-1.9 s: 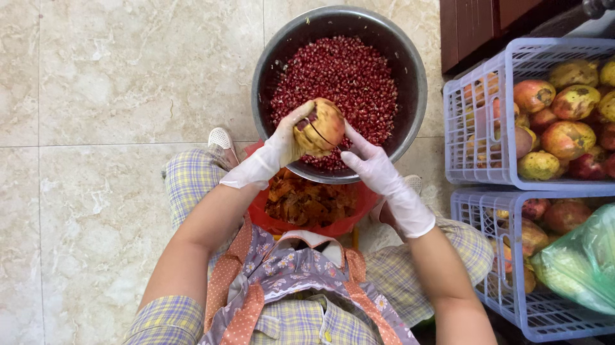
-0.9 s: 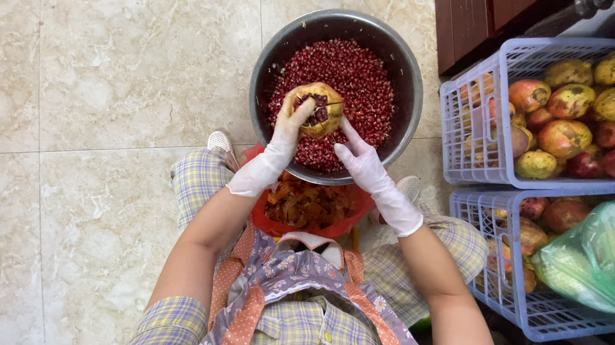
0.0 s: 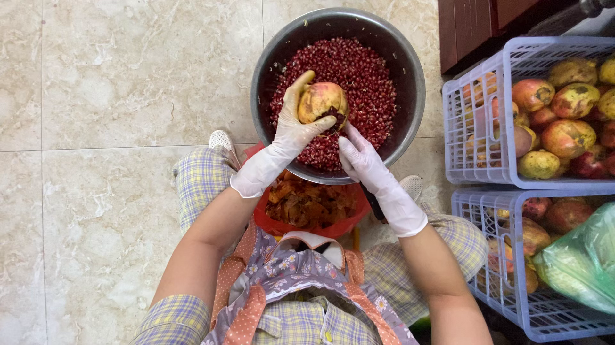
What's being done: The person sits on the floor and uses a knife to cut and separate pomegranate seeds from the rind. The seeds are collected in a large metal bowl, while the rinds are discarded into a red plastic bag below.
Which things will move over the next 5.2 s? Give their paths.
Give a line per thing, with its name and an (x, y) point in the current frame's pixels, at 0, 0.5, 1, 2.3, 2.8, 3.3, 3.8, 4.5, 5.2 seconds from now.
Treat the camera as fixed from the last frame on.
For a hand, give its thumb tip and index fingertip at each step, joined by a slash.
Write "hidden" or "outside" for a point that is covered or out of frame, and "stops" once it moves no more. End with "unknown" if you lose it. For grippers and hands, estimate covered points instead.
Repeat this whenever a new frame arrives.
yellow-red pomegranate: (323, 107) (321, 119) (321, 105) (322, 108) (322, 118) (321, 104) (324, 115) (318, 115) (332, 121)
black-handled knife: (363, 186) (360, 183) (357, 179) (357, 181) (354, 181) (351, 180) (350, 160) (349, 166) (349, 172)
left hand: (334, 123)/(308, 76) (311, 102)/(328, 98) (321, 111)/(302, 85) (327, 118)/(310, 84) (311, 104)/(325, 101) (320, 111)/(301, 84) (321, 115)/(312, 87) (299, 97)/(324, 109) (342, 133)/(324, 103)
right hand: (341, 140)/(340, 119) (340, 153)/(346, 120) (339, 145)/(334, 121) (342, 140)/(334, 124) (339, 150)/(347, 123) (338, 143)/(332, 122) (337, 139)/(334, 121) (345, 146)/(350, 124) (357, 112)/(343, 132)

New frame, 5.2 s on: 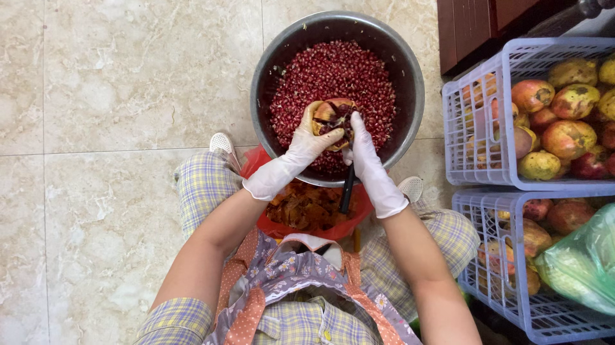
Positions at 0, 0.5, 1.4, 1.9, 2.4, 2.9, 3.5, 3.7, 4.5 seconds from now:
yellow-red pomegranate: (333, 122) (320, 120) (322, 97) (321, 96) (319, 92) (327, 86) (319, 91) stops
black-handled knife: (350, 172) (358, 167) (394, 117) (352, 134) (361, 104) (334, 125) (341, 115) (328, 133) (346, 115)
left hand: (343, 134)/(325, 104) (307, 95)/(319, 102) (318, 119)/(304, 79) (321, 91)/(314, 88) (301, 89)/(318, 87) (318, 79)/(332, 78) (311, 103)/(324, 99) (310, 106)/(321, 95) (325, 95)/(326, 92)
right hand: (358, 113)/(344, 132) (326, 139)/(340, 119) (407, 104)/(392, 103) (343, 167)/(340, 138) (351, 143)/(382, 111) (337, 148)/(332, 146) (339, 145)/(337, 136) (333, 152)/(328, 150) (350, 134)/(344, 132)

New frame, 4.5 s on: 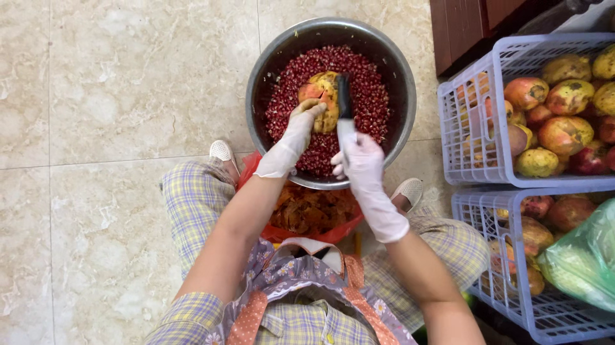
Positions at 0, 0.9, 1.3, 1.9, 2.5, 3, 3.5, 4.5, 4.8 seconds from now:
yellow-red pomegranate: (322, 99) (327, 109) (328, 108) (331, 107) (328, 102) (331, 103) (326, 105) (319, 98) (321, 97)
black-handled knife: (345, 119) (343, 130) (343, 132) (358, 126) (367, 128) (355, 128) (349, 135) (340, 130) (340, 128)
left hand: (324, 100)/(325, 97) (312, 101)/(325, 107) (310, 91)/(326, 96) (336, 120)/(336, 118) (318, 110)/(329, 107) (331, 107)/(340, 103) (331, 123)/(341, 117) (309, 98)/(325, 94) (308, 104)/(322, 101)
right hand: (348, 137)/(343, 136) (342, 158)/(343, 147) (342, 154)/(338, 156) (358, 147)/(352, 149) (351, 152)/(345, 148) (347, 158)/(341, 154) (350, 153)/(343, 151) (339, 150)/(331, 152) (342, 147)/(334, 152)

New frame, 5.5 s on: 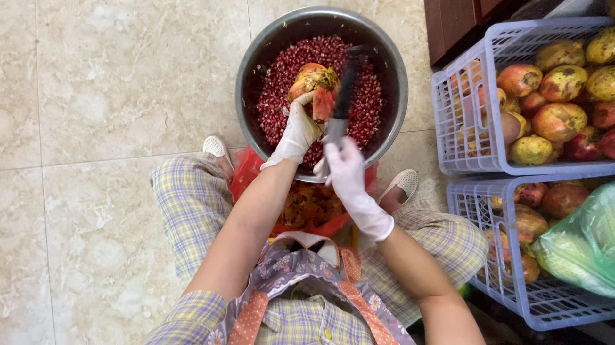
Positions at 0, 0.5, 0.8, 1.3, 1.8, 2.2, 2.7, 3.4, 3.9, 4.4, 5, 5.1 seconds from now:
yellow-red pomegranate: (314, 89) (317, 92) (319, 91) (317, 93) (315, 108) (317, 105) (315, 103) (320, 99) (327, 96) stops
black-handled knife: (340, 115) (352, 109) (354, 110) (346, 108) (346, 114) (338, 127) (360, 104) (328, 132) (333, 127) (362, 112) (340, 121) (344, 115)
left hand: (310, 98)/(320, 93) (311, 118)/(319, 110) (318, 111)/(323, 109) (313, 99)/(318, 104) (304, 104)/(312, 99) (305, 101)/(313, 94) (308, 105)/(319, 106) (311, 95)/(321, 93) (314, 107)/(319, 104) (317, 120)/(322, 106) (326, 98)/(329, 100) (309, 95)/(320, 99)
right hand: (330, 147)/(326, 147) (343, 141)/(341, 139) (343, 141)/(338, 138) (343, 142)/(342, 136) (349, 139)/(341, 139) (342, 147)/(339, 152) (350, 145)/(345, 139) (328, 157)/(322, 161) (332, 154)/(328, 157) (346, 146)/(341, 141) (341, 140)/(336, 144) (348, 134)/(343, 133)

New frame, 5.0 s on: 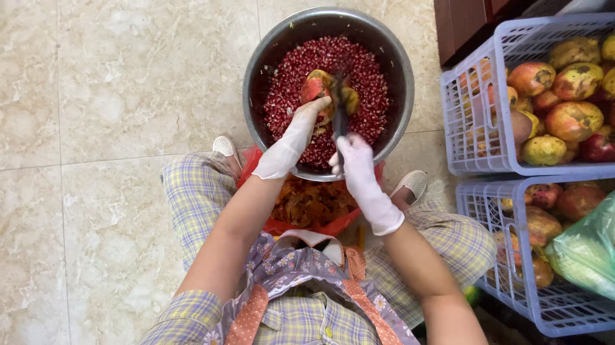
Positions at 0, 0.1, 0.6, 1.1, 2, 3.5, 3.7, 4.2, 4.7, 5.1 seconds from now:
yellow-red pomegranate: (328, 94) (326, 93) (322, 99) (302, 89) (306, 97) (311, 90) stops
black-handled knife: (340, 120) (344, 114) (343, 120) (331, 130) (333, 113) (348, 112) (346, 113) (351, 121) (360, 115) (387, 105)
left hand: (326, 97)/(330, 99) (309, 94)/(321, 99) (324, 96)/(324, 92) (302, 92)/(313, 99) (307, 100)/(318, 96) (313, 112)/(319, 101) (313, 116)/(315, 104) (312, 112)/(320, 99) (318, 106)/(324, 81) (324, 121)/(321, 106)
right hand: (341, 139)/(337, 143) (348, 133)/(343, 132) (347, 136)/(345, 136) (335, 148)/(331, 148) (332, 154)/(332, 145) (338, 147)/(332, 144) (338, 150)/(331, 145) (358, 142)/(349, 143) (366, 137)/(357, 139) (354, 143)/(362, 128)

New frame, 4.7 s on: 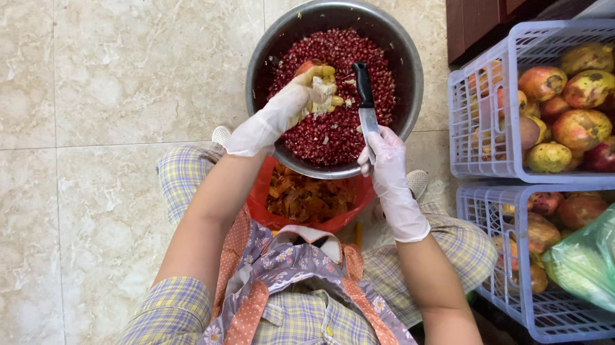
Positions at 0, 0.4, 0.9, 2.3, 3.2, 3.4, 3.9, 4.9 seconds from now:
yellow-red pomegranate: (315, 79) (318, 79) (318, 79) (318, 79) (318, 79) (318, 79) (318, 79) (322, 92)
black-handled knife: (367, 108) (396, 100) (378, 91) (362, 94) (372, 94) (377, 95) (393, 86) (365, 93)
piece of white pomegranate pith: (324, 98) (328, 104) (338, 113) (339, 116) (335, 118) (333, 116) hidden hidden
left hand: (324, 95)/(332, 70) (329, 112)/(327, 96) (328, 122)/(329, 116) (332, 118)/(337, 115) (329, 120)/(332, 114) (327, 119)/(331, 112) (328, 146)/(322, 130) (299, 87)/(317, 89)
right hand: (371, 131)/(362, 132) (360, 136)/(368, 121) (343, 122)/(346, 112) (340, 125)/(346, 123) (342, 130)/(347, 120) (345, 131)/(353, 116) (375, 111)/(379, 105) (353, 118)/(349, 115)

